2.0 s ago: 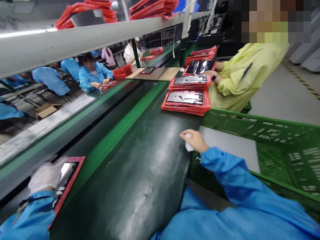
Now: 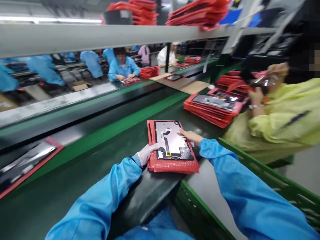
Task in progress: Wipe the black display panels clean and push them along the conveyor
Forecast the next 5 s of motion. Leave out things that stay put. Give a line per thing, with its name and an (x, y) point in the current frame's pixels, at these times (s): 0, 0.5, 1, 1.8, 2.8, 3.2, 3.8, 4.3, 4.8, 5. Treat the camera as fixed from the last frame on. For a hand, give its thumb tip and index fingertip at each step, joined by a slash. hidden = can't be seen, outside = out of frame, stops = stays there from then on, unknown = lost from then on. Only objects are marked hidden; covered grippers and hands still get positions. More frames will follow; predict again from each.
white wiping cloth: (174, 146) (109, 171) outside outside (22, 220) (35, 213) (27, 203) outside (61, 196) (63, 208)
stack of red bubble sleeves with panels: (171, 147) (77, 201) outside (44, 236) stops
black display panel: (172, 140) (76, 191) outside (45, 225) stops
left hand: (162, 147)/(164, 145) (48, 224)/(59, 217) outside outside outside outside outside outside outside outside
right hand: (177, 130)/(177, 139) (86, 167)/(100, 170) outside outside (19, 217)/(18, 218) (30, 210)/(36, 214) (30, 208)/(37, 213) (31, 237)/outside (61, 199)/(62, 208) (61, 201)/(62, 210)

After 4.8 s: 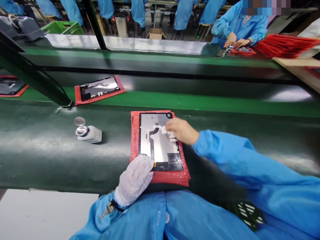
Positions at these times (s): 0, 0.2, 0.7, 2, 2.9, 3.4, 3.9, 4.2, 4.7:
white wiping cloth: (166, 129) (165, 139) (187, 137) (154, 169) (141, 121) (139, 139) (163, 130) (161, 180) (186, 117)
black display panel: (160, 141) (160, 141) (156, 140) hidden (154, 152) (155, 150) (152, 146) (152, 144) (145, 126)
left hand: (148, 173)/(154, 162) (152, 174)/(156, 163) (178, 166)/(168, 149) unknown
right hand: (166, 132)/(163, 137) (166, 133)/(163, 139) (182, 133)/(179, 131) (160, 160)/(156, 163) (142, 130)/(141, 135) (140, 145)/(140, 149) (165, 137)/(162, 140) (169, 177)/(160, 181) (187, 117)/(182, 117)

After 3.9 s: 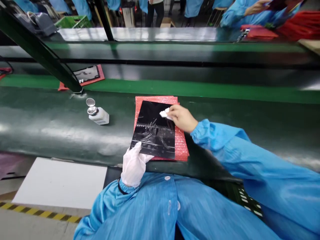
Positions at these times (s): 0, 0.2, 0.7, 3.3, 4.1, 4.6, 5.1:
white wiping cloth: (166, 113) (161, 155) (189, 100) (230, 157) (239, 161) (240, 164) (239, 161)
black display panel: (154, 129) (154, 127) (144, 103) (145, 92) (133, 87) stops
red bubble sleeve: hidden hidden (168, 135) (146, 91) (134, 88) stops
left hand: (148, 152)/(143, 143) (147, 151)/(141, 142) (139, 146)/(136, 131) (157, 65)/(153, 59) unknown
right hand: (167, 119)/(164, 123) (168, 152)/(160, 156) (190, 100)/(185, 100) (225, 141)/(215, 139) (240, 154)/(231, 149) stops

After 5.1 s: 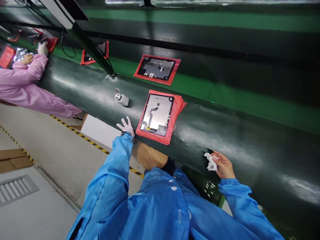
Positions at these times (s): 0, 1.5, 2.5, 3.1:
white wiping cloth: (211, 161) (123, 100) (150, 107) (162, 126)
left hand: (131, 137)/(127, 118) (133, 132)/(133, 120) (146, 140)/(151, 129) (147, 141)/(151, 131)
right hand: (212, 158)/(213, 153) (122, 100)/(121, 102) (151, 108)/(150, 112) (165, 119)/(162, 122)

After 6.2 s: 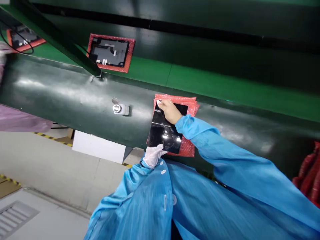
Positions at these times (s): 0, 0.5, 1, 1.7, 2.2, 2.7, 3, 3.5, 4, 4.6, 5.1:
white wiping cloth: (159, 104) (174, 118) (170, 149) (192, 132) (189, 133) (183, 137) (184, 138) (188, 142) (208, 134) (171, 129) (183, 114)
black display panel: (167, 128) (166, 125) (164, 125) (169, 127) (167, 127) (167, 129) (166, 131) (165, 132) (174, 63) (162, 62) (162, 62)
red bubble sleeve: (176, 128) (176, 128) (176, 128) (176, 128) (176, 128) (171, 129) (169, 130) (168, 131) (176, 64) (163, 63) (163, 63)
left hand: (164, 146)/(163, 146) (160, 141)/(163, 148) (157, 139)/(163, 149) (182, 138)/(175, 125) (152, 106)/(153, 112) (150, 104)/(151, 108) (156, 102)/(156, 102) (168, 107)/(164, 110) (200, 46)/(202, 29) (162, 151)/(167, 143) (164, 149)/(168, 140)
right hand: (157, 117)/(151, 117) (172, 127)/(167, 127) (177, 144)/(169, 143) (192, 134)/(187, 133) (189, 136)/(185, 138) (186, 139)/(182, 141) (187, 139)/(183, 141) (189, 141)/(187, 143) (207, 133)/(203, 132) (176, 125)/(171, 128) (184, 120)/(178, 123)

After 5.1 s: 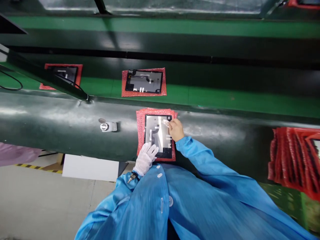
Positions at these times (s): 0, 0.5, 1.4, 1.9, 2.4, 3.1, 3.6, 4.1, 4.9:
white wiping cloth: (166, 123) (164, 126) (147, 135) (146, 139) (146, 143) (161, 145) (165, 136) (182, 135) (159, 137)
left hand: (155, 158)/(158, 149) (156, 158)/(159, 149) (157, 156)/(161, 148) (152, 152)/(150, 141) (155, 154)/(156, 144) (155, 156)/(158, 146) (154, 155)/(154, 140) (164, 155)/(163, 149) unknown
right hand: (167, 129)/(164, 131) (165, 128)/(162, 130) (149, 133)/(148, 137) unknown

